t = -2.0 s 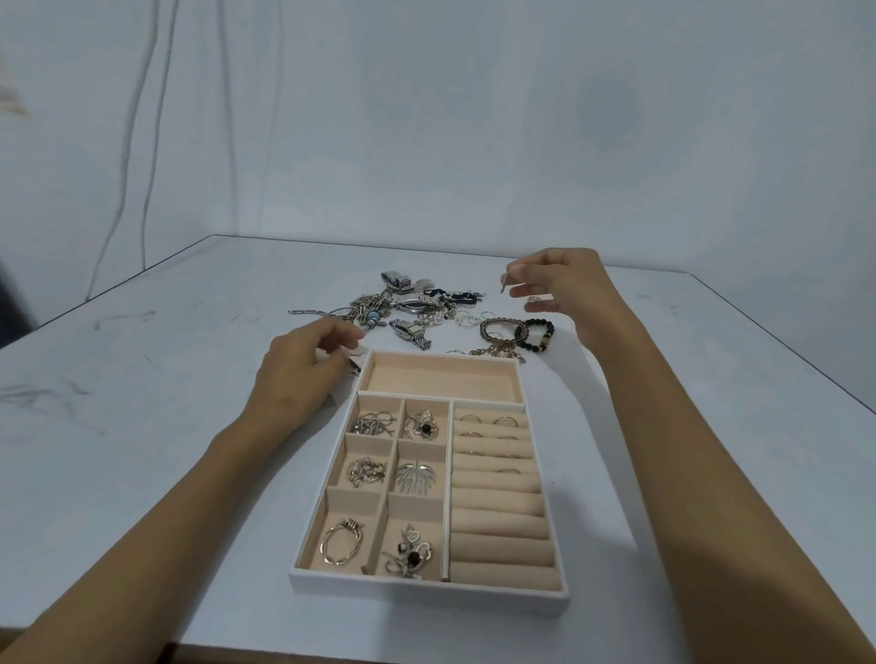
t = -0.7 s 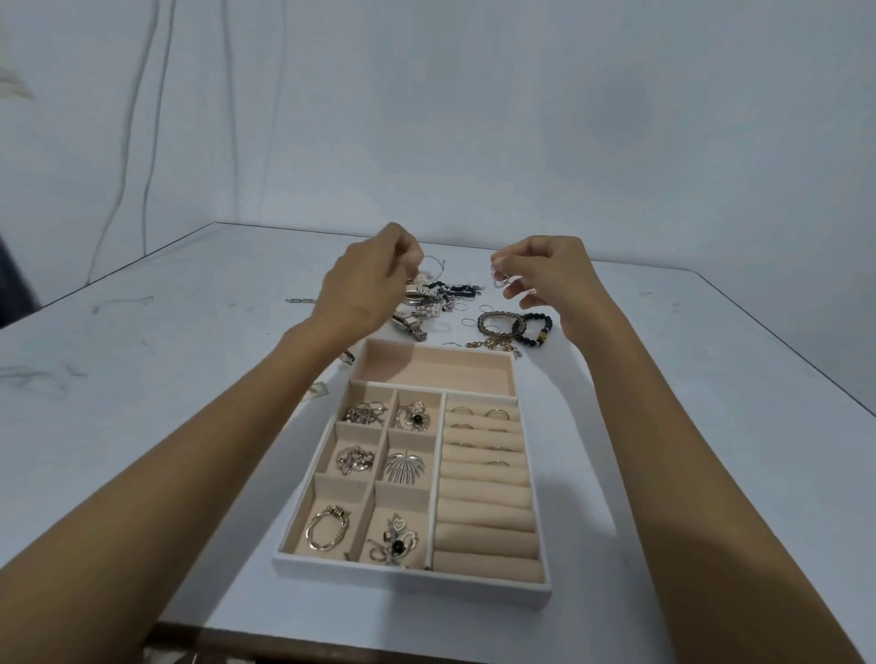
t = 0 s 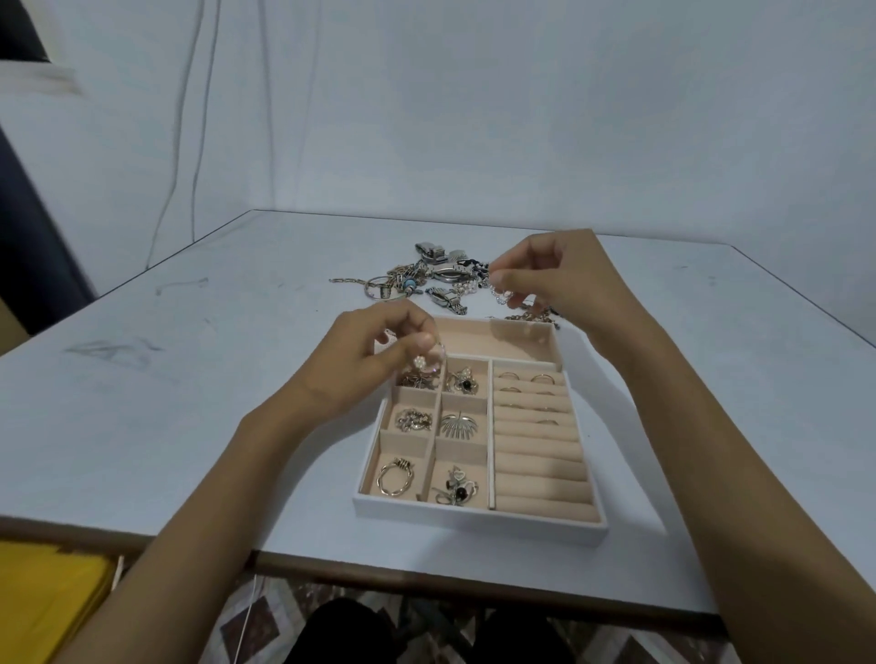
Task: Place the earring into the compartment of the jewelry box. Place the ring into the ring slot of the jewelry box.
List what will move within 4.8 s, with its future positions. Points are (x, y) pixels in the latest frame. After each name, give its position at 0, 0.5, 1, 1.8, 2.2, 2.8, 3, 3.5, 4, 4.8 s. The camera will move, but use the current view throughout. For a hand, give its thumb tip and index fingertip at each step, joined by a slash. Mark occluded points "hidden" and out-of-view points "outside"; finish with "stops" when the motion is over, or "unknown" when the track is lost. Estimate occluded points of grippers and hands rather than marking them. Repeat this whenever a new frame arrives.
silver dangling earring: (500, 294) (498, 307) (495, 310) (417, 403) (411, 419) stops
hoop earring with white charm: (430, 357) (458, 417) (463, 424) stops
left hand: (437, 336)/(435, 347) (477, 396)/(476, 391) (473, 387)/(474, 380) (385, 347)/(386, 318) (386, 347)/(387, 320) (385, 346)/(388, 320) (386, 347)/(388, 320) (393, 343)/(392, 326) (467, 265)/(479, 265) (500, 292)/(502, 287)
right hand: (495, 280)/(494, 276) (495, 294)/(492, 290) (490, 297)/(487, 292) (422, 384)/(419, 376) (404, 406)/(403, 402) (420, 360)/(418, 361) (508, 275)/(498, 271) (521, 298)/(514, 293) (556, 281)/(545, 273) (537, 295)/(537, 296)

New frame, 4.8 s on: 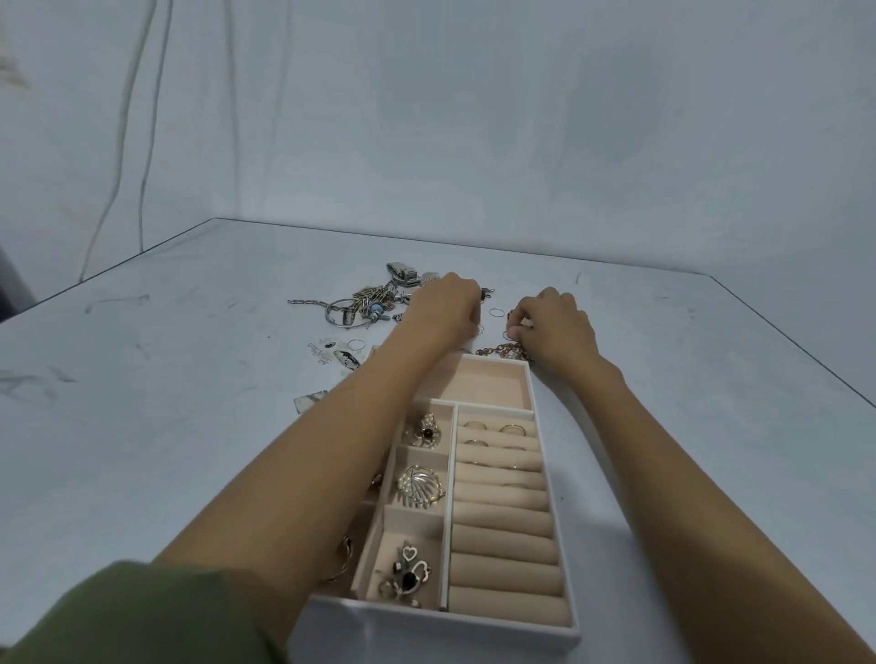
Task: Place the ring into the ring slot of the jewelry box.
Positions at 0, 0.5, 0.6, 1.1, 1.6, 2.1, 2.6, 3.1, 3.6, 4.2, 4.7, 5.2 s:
thin metal ring: (478, 330) (473, 322) (475, 344) (485, 458) (485, 478) (480, 480) stops
thin metal ring: (511, 335) (512, 336) (513, 336) (516, 337) (540, 482) (519, 498) (511, 501) (515, 504) (511, 505) (519, 504) stops
left hand: (473, 322)/(475, 316) (475, 329)/(466, 312) (474, 353)/(468, 335) (490, 463)/(491, 441) (491, 481)/(494, 460) (478, 477)/(493, 467) (475, 464)/(484, 454) (347, 357)/(364, 337) (351, 360)/(362, 350) (352, 359)/(365, 345) (355, 358)/(365, 348) (434, 282)/(440, 279)
right hand: (513, 325)/(512, 326) (524, 324)/(518, 321) (530, 309)/(521, 306) (525, 329)/(519, 327) (545, 465)/(541, 465) (517, 490)/(511, 493) (515, 491)/(503, 500) (522, 498)/(510, 510) (522, 502)/(502, 516) (534, 321)/(523, 319) (493, 302)/(497, 302) (499, 302)/(497, 298)

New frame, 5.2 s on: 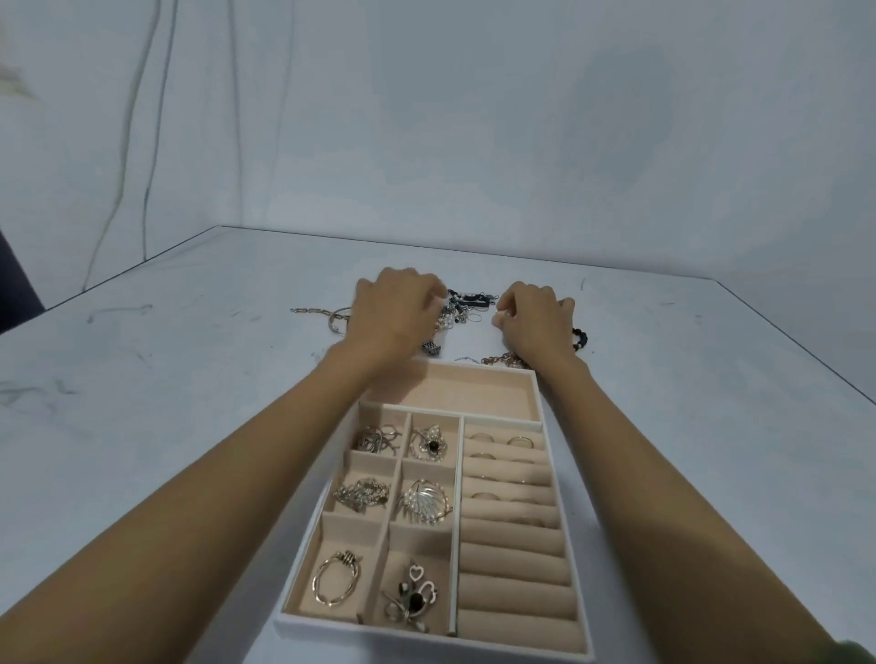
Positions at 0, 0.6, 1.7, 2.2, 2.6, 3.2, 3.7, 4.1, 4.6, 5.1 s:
thin metal ring: (500, 319) (498, 313) (490, 298) (515, 316) (490, 462) (480, 514) (488, 513) stops
thin metal ring: (475, 318) hidden (440, 289) (422, 359) (410, 356) (410, 355) (412, 357) (453, 418) (496, 533) (494, 537)
left hand: (439, 290)/(445, 287) (467, 304)/(466, 299) (442, 291)/(432, 294) (419, 359)/(406, 361) (409, 356)/(397, 361) (408, 355)/(395, 358) (412, 357)/(399, 362) (456, 422)/(441, 420) (511, 555)/(497, 529) (504, 546)/(510, 532)
right hand: (504, 309)/(502, 305) (503, 314)/(499, 307) (492, 292)/(492, 292) (514, 311)/(525, 308) (492, 464)/(503, 456) (483, 511)/(480, 500) (553, 457)/(519, 431) (589, 504)/(588, 446) stops

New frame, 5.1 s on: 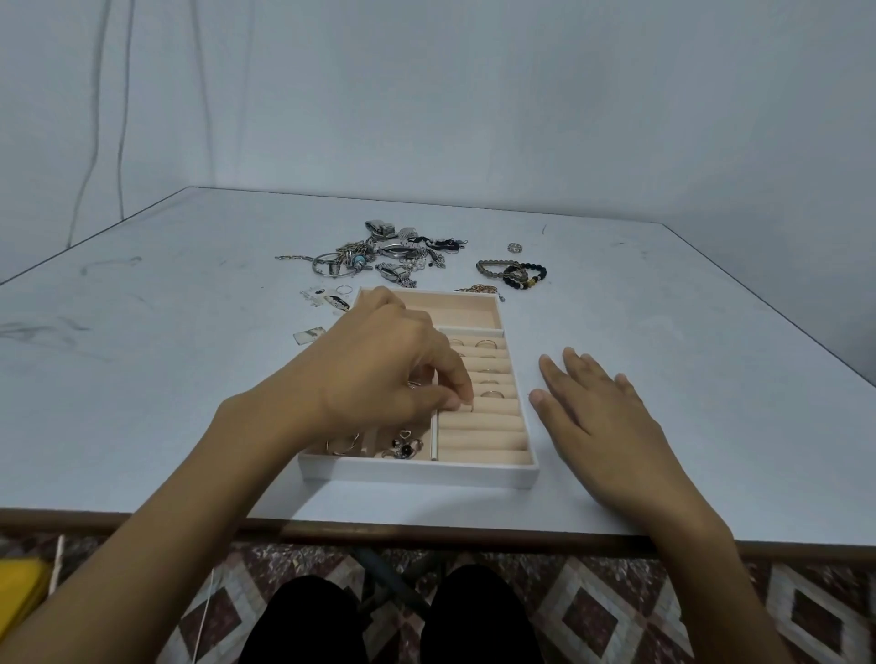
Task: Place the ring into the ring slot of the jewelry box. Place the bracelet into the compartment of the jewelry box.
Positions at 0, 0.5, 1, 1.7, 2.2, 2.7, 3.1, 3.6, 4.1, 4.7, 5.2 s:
thin metal ring: (344, 290) (344, 290) (344, 290) (345, 279) (346, 272) (343, 261) (343, 260) (341, 262) (336, 252) (343, 250) (350, 256)
gold chain charm bracelet: (479, 289) (479, 289) (479, 289) (479, 289) (479, 289) (469, 289) (483, 246) (478, 227) (396, 339) (395, 423) (396, 436)
left hand: (471, 400)/(477, 397) (470, 400)/(479, 397) (340, 269)/(348, 261) (347, 287)/(338, 285) (351, 281)/(348, 275) (340, 267)/(339, 265) (342, 267)/(341, 265) (348, 269)/(345, 265) (344, 251)/(344, 252) (350, 247)/(350, 246) (353, 254)/(355, 251)
right hand: (538, 385)/(542, 342) (538, 385)/(541, 343) (539, 385)/(540, 342) (538, 385)/(538, 340) (536, 328)/(529, 331) (482, 288)/(470, 291) (497, 211)/(494, 214) (477, 116)/(471, 114) (374, 224)/(357, 242) (374, 371)/(360, 359) (378, 432)/(375, 415)

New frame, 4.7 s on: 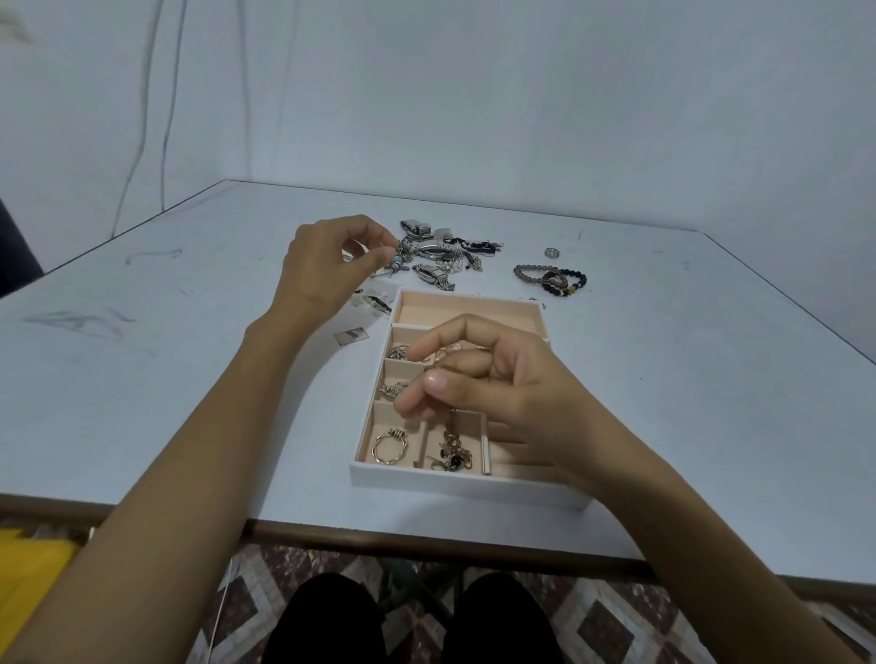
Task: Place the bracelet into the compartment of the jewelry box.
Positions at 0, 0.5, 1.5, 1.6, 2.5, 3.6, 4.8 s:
thin metal ring: (394, 252) (400, 257) (523, 328) (551, 369) (555, 420) (545, 425) (545, 425)
left hand: (395, 248)/(395, 247) (398, 255)/(399, 252) (520, 328)/(526, 321) (550, 369)/(555, 358) (566, 410)/(577, 418) (546, 382)/(564, 380) (395, 284)/(409, 282)
right hand: (429, 380)/(415, 366) (430, 442)/(429, 425) (588, 402)/(570, 367) (589, 404)/(569, 366) (590, 402)/(571, 362) (586, 402)/(568, 361) (549, 273)/(549, 268)

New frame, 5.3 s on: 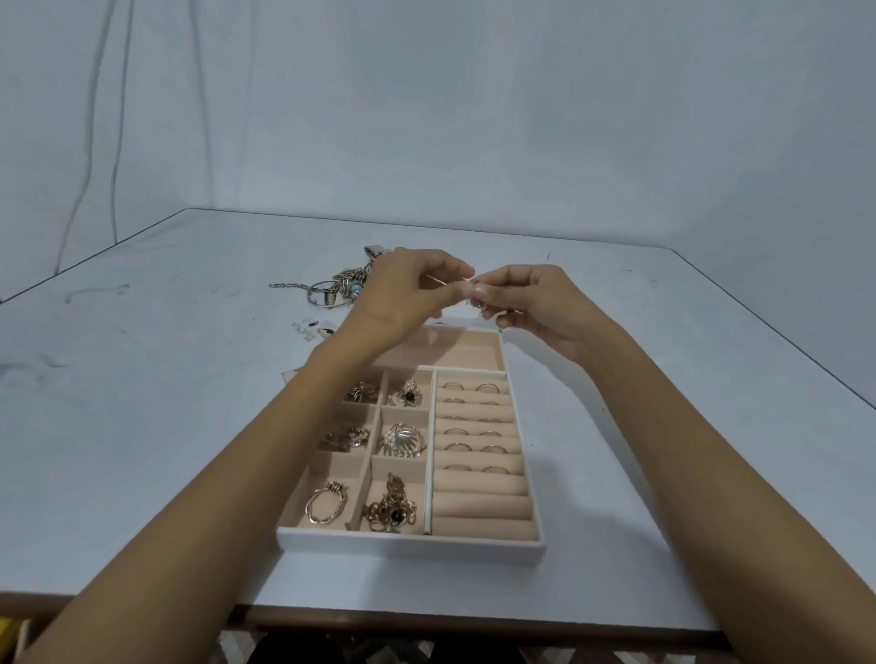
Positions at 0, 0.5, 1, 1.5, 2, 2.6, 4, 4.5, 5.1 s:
small silver drop earring: (469, 290) (424, 266) (370, 312) (355, 367) (361, 386) stops
small silver drop earring: (478, 300) (473, 300) (466, 271) (423, 289) (413, 303) (397, 361) (403, 392) stops
left hand: (472, 284)/(472, 274) (413, 265)/(423, 252) (353, 304)/(364, 299) (352, 354)/(348, 352) (359, 377)/(364, 364) (319, 361)/(321, 332) (320, 358)/(322, 332) (330, 291)/(342, 288) (404, 283)/(410, 280)
right hand: (474, 297)/(472, 293) (477, 298)/(471, 286) (470, 274)/(462, 262) (432, 298)/(422, 283) (420, 315)/(413, 299) (403, 373)/(394, 347) (439, 324)/(433, 323) (444, 296)/(432, 288) (441, 287)/(430, 289)

